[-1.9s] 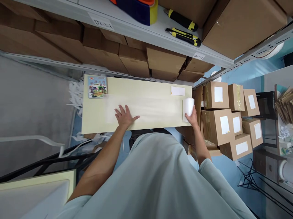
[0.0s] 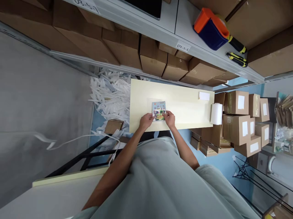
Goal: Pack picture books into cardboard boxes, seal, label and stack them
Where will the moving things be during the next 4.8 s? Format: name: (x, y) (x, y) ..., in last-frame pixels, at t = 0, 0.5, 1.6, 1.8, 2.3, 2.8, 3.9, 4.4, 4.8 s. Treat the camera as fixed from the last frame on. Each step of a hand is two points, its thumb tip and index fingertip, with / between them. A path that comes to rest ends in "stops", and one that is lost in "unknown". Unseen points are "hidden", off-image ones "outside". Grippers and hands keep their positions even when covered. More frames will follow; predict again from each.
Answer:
small picture book: (159, 111) (157, 111) (169, 107) (169, 108) stops
translucent wrap sheet: (176, 111) (176, 111) (171, 106) (170, 107) (168, 108) stops
yellow and black utility knife: (237, 59) (237, 59) (237, 59) (237, 59) (237, 59) (237, 59) (207, 87) (185, 109) (181, 106)
left hand: (154, 116)/(154, 116) (151, 116)/(151, 116) (175, 115)/(175, 115) (173, 117)/(175, 115) (162, 113)/(161, 111) (164, 112)/(162, 110) (175, 95)/(175, 92) (178, 109)/(177, 102) (178, 110)/(178, 102)
right hand: (163, 112)/(164, 112) (162, 114)/(162, 112) (172, 119)/(171, 118) (176, 120)/(176, 120) (167, 116)/(171, 113) (173, 118)/(173, 113) (207, 91)/(207, 84) (183, 111)/(185, 106) (180, 108)/(181, 103)

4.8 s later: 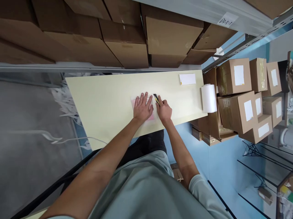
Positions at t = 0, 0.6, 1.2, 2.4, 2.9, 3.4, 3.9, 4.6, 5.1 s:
yellow and black utility knife: (157, 100) (157, 99) (158, 104) (166, 129) (178, 112) outside outside stops
left hand: (154, 106)/(153, 95) (153, 105)/(153, 94) (153, 105)/(153, 94) (155, 107)/(154, 94) (160, 94)/(160, 86) outside (120, 98)/(119, 95) (145, 114)/(138, 115) (143, 117)/(134, 117)
right hand: (157, 103)/(158, 95) (155, 103)/(156, 95) (156, 107)/(156, 98) (166, 134)/(164, 124) (177, 116)/(180, 105) outside (194, 26)/(187, 15) (155, 116)/(153, 114) (151, 111)/(151, 109)

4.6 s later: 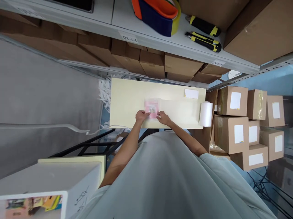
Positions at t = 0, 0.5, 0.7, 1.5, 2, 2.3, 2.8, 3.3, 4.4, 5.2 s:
small picture book: (152, 109) (149, 110) (145, 110) (124, 111) (110, 116) (116, 111) (128, 116) (125, 114) hidden (120, 95)
translucent wrap sheet: (153, 108) (149, 108) (145, 109) (126, 110) (113, 115) (119, 110) (129, 115) (126, 114) hidden (120, 94)
left hand: (150, 113)/(145, 113) (145, 114)/(141, 113) (144, 115)/(137, 114) (115, 111)/(120, 108) (99, 114)/(108, 114) (108, 111)/(115, 113) (125, 122)/(124, 124) (126, 116)/(124, 117) (101, 105)/(100, 101) (49, 152)/(40, 148)
right hand: (157, 117)/(156, 115) (152, 112)/(154, 111) (149, 109)/(153, 113) (125, 107)/(127, 108) (113, 112)/(114, 111) (119, 110)/(122, 110) (133, 121)/(133, 121) (125, 120)/(127, 119) unknown

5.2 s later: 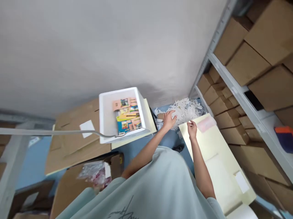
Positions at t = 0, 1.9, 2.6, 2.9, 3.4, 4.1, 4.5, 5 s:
long brown cardboard box: hidden (20, 182) (101, 107) (204, 139) (229, 161) (234, 163) (238, 166) (231, 166)
right hand: (189, 121)/(190, 121) (56, 159)/(65, 156) (154, 125)/(171, 115) (240, 177)/(249, 173) (242, 200)/(244, 199) (248, 195)/(242, 193) (254, 204)/(248, 202) (251, 188)/(250, 187)

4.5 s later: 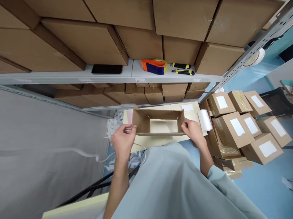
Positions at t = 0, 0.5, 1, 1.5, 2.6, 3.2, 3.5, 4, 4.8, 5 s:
long brown cardboard box: (158, 122) (159, 126) (156, 123) (158, 127) (162, 127) (160, 127) (161, 126) (165, 123) (160, 126) (159, 126)
left hand: (134, 126)/(132, 127) (138, 134)/(138, 130) (143, 134)/(143, 128) (148, 131)/(141, 123) (157, 124)/(154, 118) (159, 123)/(157, 118) (159, 122)/(157, 118) (158, 120)/(156, 117) (153, 122)/(151, 118) (153, 123)/(151, 118)
right hand: (183, 124)/(182, 127) (177, 118)/(179, 115) (173, 106)/(175, 107) (176, 116)/(176, 118) (180, 119)/(181, 118) (179, 122)/(182, 119) (178, 120)/(180, 119) (178, 119)/(179, 120) (174, 118)/(175, 119) (173, 119)/(174, 119)

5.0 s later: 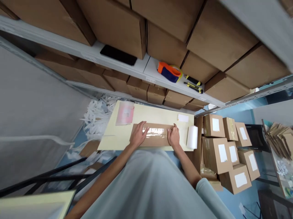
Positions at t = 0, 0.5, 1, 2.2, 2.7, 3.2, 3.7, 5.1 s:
long brown cardboard box: (154, 134) (146, 142) stops
orange and blue tape dispenser: (170, 72) (166, 72) (166, 71) (143, 137) (150, 139) (165, 138) (167, 133) (178, 138)
left hand: (147, 128)/(146, 122) (160, 83)/(163, 80) (149, 83)/(152, 79) (115, 132)/(123, 128) (134, 130)/(134, 132) (131, 131)/(130, 133) (135, 131)/(133, 136) (142, 133)/(141, 133)
right hand: (169, 130)/(169, 130) (167, 79)/(169, 75) (166, 79)/(169, 74) (138, 152)/(143, 143) (147, 150)/(151, 144) (161, 140)/(168, 141) (162, 135)/(169, 136) (177, 141)/(182, 141)

